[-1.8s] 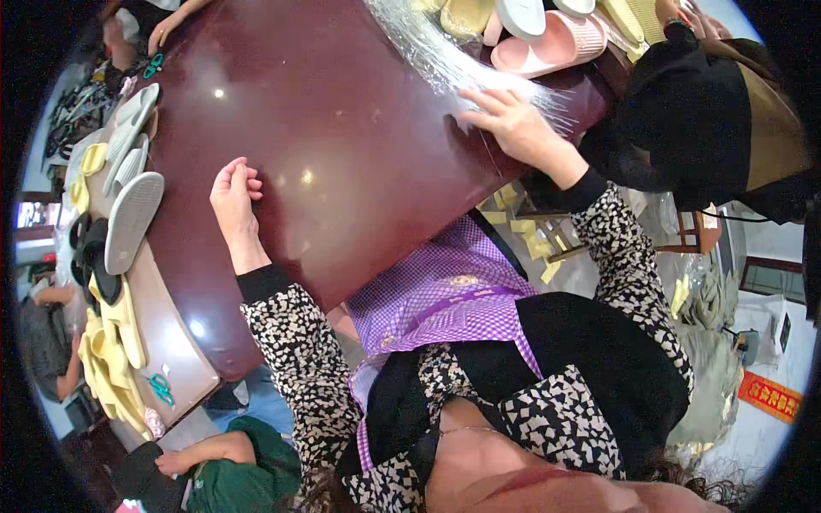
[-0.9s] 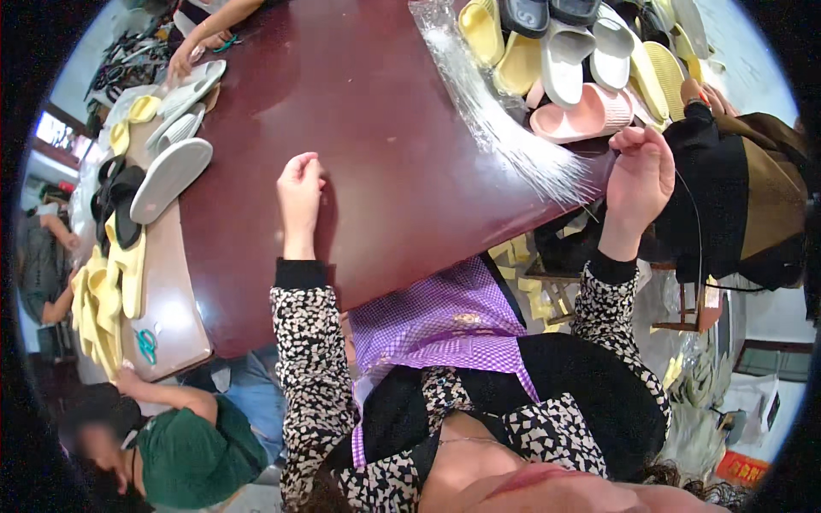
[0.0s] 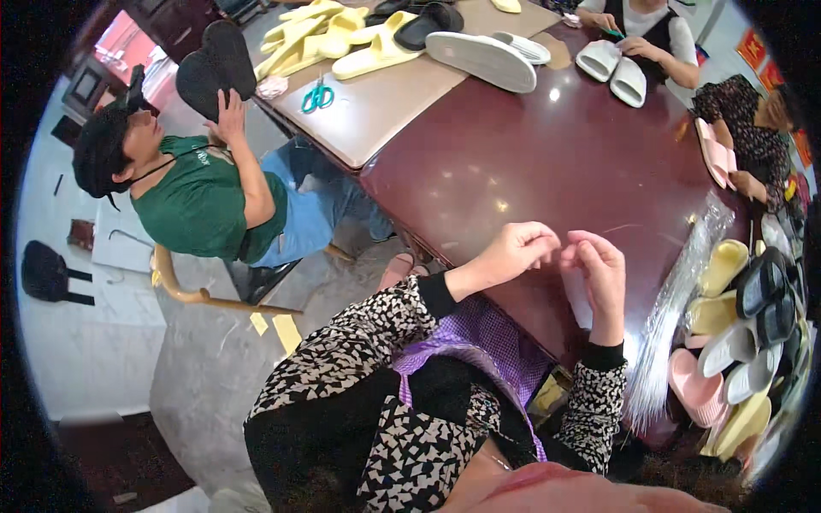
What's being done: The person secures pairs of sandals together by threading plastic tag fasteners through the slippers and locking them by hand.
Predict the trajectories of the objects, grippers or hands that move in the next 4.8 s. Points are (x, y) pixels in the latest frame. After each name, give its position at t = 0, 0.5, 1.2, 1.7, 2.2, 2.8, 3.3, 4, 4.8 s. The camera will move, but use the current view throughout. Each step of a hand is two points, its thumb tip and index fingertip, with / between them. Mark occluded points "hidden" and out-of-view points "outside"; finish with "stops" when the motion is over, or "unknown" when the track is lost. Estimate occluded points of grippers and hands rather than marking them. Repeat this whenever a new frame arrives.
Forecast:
pair of black slippers: (216, 71) (216, 71) (216, 71) (216, 71) (216, 71) (216, 71) (444, 134) (605, 264) (587, 250)
clear plastic tag fastener: (564, 249) (600, 256) (619, 257) (618, 246) (615, 253) (628, 240) (628, 231) (657, 246) (660, 283)
left hand: (552, 245)/(557, 246) (519, 235)/(526, 234) (503, 226)/(512, 223) (492, 214)/(501, 210) (492, 216)/(503, 213) (499, 235)/(510, 228) (423, 123)/(417, 107) (595, 242)/(588, 227) (617, 316)/(617, 321)
right hand: (587, 241)/(575, 233) (619, 238)/(611, 226) (649, 241)/(642, 234) (625, 239)/(616, 236) (622, 239)/(613, 234) (635, 236)/(627, 230) (631, 235)/(622, 230) (658, 251)/(652, 245) (668, 276)/(665, 268)

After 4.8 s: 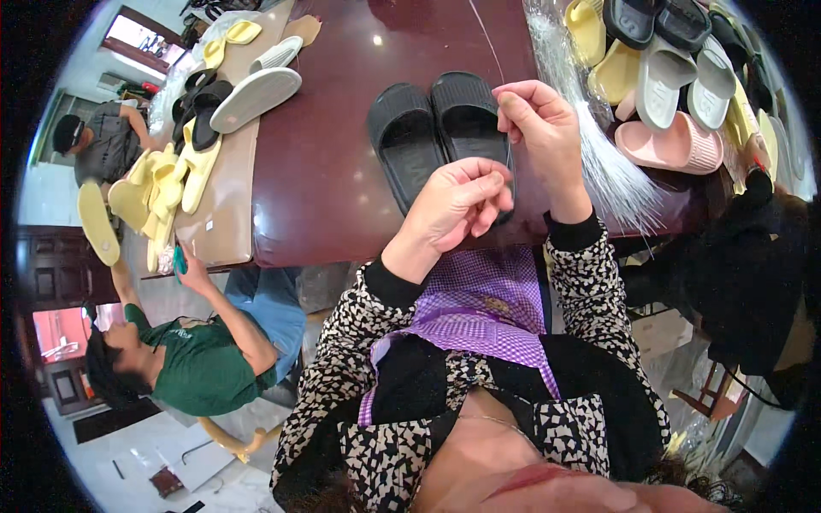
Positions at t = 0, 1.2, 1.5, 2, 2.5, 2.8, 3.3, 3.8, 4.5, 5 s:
pair of black slippers: (440, 144) (440, 144) (440, 144) (440, 144) (440, 144) (440, 144) (447, 164) (461, 185) (453, 183) (453, 183)
clear plastic tag fastener: (505, 109) (504, 221) (462, 151) (468, 121) (421, 61) (382, 88) (421, 80) (444, 88) (429, 97) (431, 102)
left hand: (496, 174)/(506, 176) (477, 222)/(476, 218) (442, 152)/(442, 150) (438, 139)/(436, 139) (434, 141)/(434, 138) (436, 140)/(436, 138) (407, 102)/(406, 86) (435, 104)/(442, 103) (419, 98)/(424, 95) (426, 101)/(425, 98)
right hand: (505, 96)/(496, 93) (527, 176)/(529, 177) (486, 130)/(492, 128) (497, 67)/(508, 68) (431, 65)/(435, 64) (398, 88)/(401, 89) (436, 80)/(433, 81) (447, 90)/(443, 88) (441, 106)/(439, 103) (443, 111)/(444, 108)

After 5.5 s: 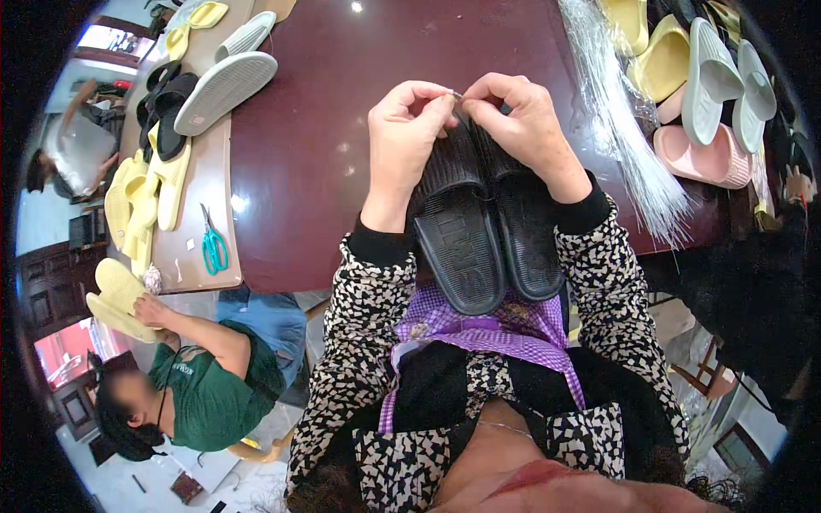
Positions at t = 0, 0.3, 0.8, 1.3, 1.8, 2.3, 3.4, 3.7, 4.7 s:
pair of black slippers: (489, 208) (489, 208) (489, 208) (495, 203) (515, 159) hidden hidden hidden hidden
left hand: (449, 96)/(448, 92) (447, 97)/(450, 93) (449, 105)/(451, 101) (395, 83)/(394, 70) (373, 80)/(371, 69) (383, 86)/(383, 75) (413, 83)/(417, 79) (415, 86)/(421, 80) (538, 172)/(541, 177)
right hand: (472, 106)/(470, 103) (474, 102)/(473, 101) (468, 100)/(469, 101) (513, 183)/(523, 176) (528, 155)/(549, 162) unknown

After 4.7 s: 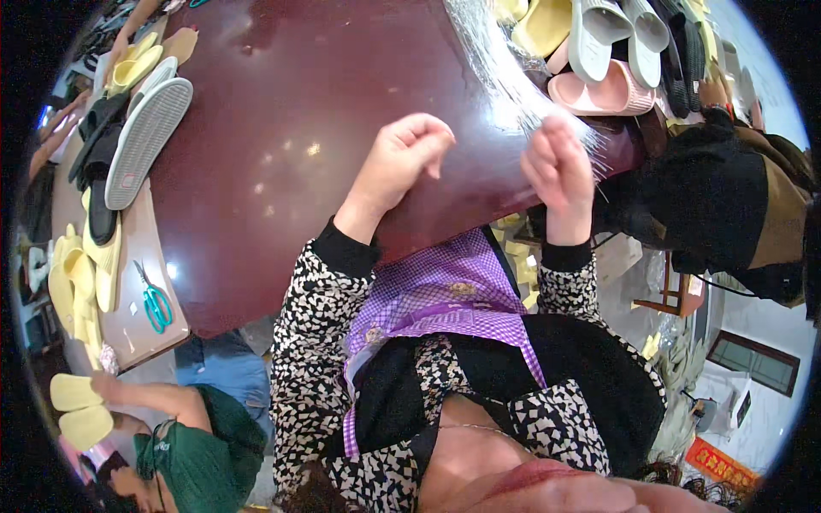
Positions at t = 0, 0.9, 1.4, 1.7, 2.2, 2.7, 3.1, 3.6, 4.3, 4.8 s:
pair of yellow slippers: (80, 409) (80, 409) (80, 409) (80, 409) (222, 204) (363, 130) (389, 126) stops
clear plastic tag fastener: (545, 126) (389, 93) (409, 87) (379, 52) (440, 32) (364, 33) (427, 171) (410, 210) (410, 235) (393, 132)
left hand: (446, 138)/(450, 143) (384, 96)/(391, 100) (388, 89)/(393, 89) (358, 119)/(343, 102) (193, 220)/(180, 218) (358, 129)/(343, 134) (393, 140)/(392, 133) (353, 175)/(366, 175) (377, 219)/(386, 225) (364, 121)/(368, 130)
right hand: (547, 142)/(541, 138) (400, 87)/(393, 82) (424, 70)/(422, 78) (454, 43)/(447, 50) (461, 41)/(452, 44) (434, 61)/(428, 66) (455, 156)/(459, 155) (438, 214)/(445, 211) (437, 221)/(445, 220) (420, 127)/(428, 126)

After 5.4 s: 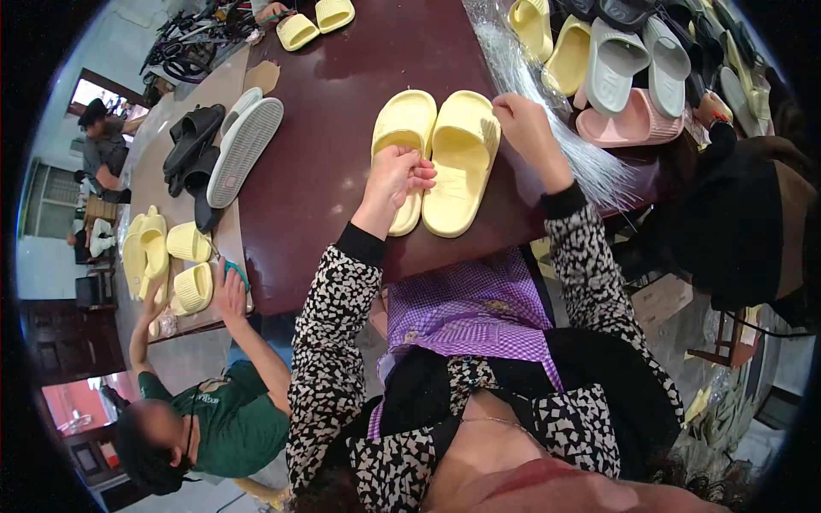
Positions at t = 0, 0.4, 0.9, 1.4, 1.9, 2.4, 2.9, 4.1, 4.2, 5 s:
pair of yellow slippers: (434, 160) (434, 160) (434, 160) (434, 160) (434, 160) (434, 160) (429, 191) stops
clear plastic tag fastener: (455, 156) (453, 150) (455, 130) (418, 102) (405, 97) (394, 89) (403, 95) (423, 107) (420, 106) (415, 110)
left hand: (417, 151)/(421, 155) (414, 153)/(416, 154) (415, 153)/(418, 150) (413, 145)/(415, 146) (412, 145)/(416, 143) (412, 146)/(417, 142) (400, 103)/(402, 98) (411, 111)/(415, 111) stops
right hand: (501, 103)/(498, 99) (482, 98)/(490, 98) (475, 70)/(477, 68) (410, 92)/(412, 93) (405, 91)/(407, 93) (394, 90)/(397, 92) (409, 99)/(409, 99) (434, 100)/(428, 99) (429, 106)/(424, 105) (426, 112)/(422, 110)

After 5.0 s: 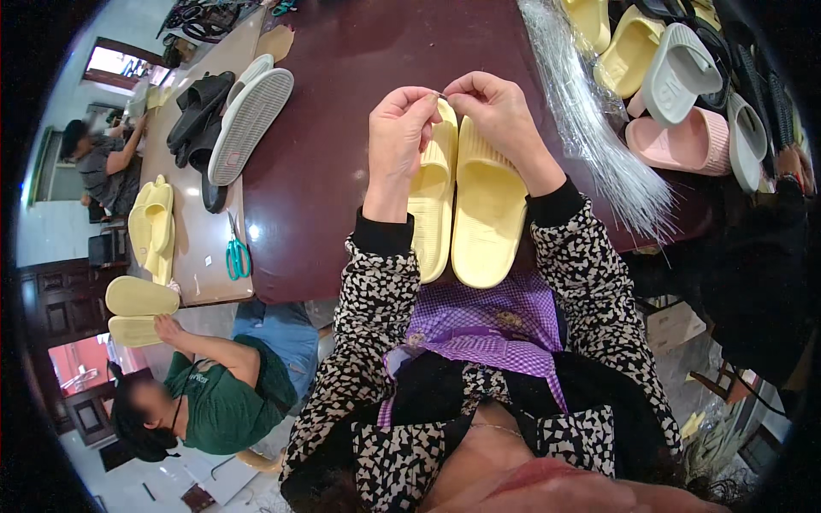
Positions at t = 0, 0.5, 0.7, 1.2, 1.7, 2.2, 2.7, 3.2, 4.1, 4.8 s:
pair of yellow slippers: (457, 195) (457, 195) (457, 195) (457, 195) (457, 195) (457, 184) (676, 79) hidden hidden hidden
clear plastic tag fastener: hidden hidden hidden hidden hidden hidden hidden hidden (660, 217) (605, 250)
left hand: (432, 96)/(434, 97) (432, 97)/(433, 97) (434, 98)/(436, 97) (435, 104)/(436, 105) (384, 100)/(385, 90) (381, 125)/(383, 117) (394, 122)/(399, 117) (390, 124)/(396, 119) (388, 126)/(393, 120) (594, 232)/(605, 226)
right hand: (454, 98)/(450, 95) (452, 99)/(447, 96) (452, 99)/(448, 89) (449, 101)/(447, 84) (500, 111)/(498, 103) (451, 176)/(476, 177) (693, 23)/(703, 22) (679, 151)/(681, 144) (675, 227)/(680, 217) (615, 275)/(616, 268)

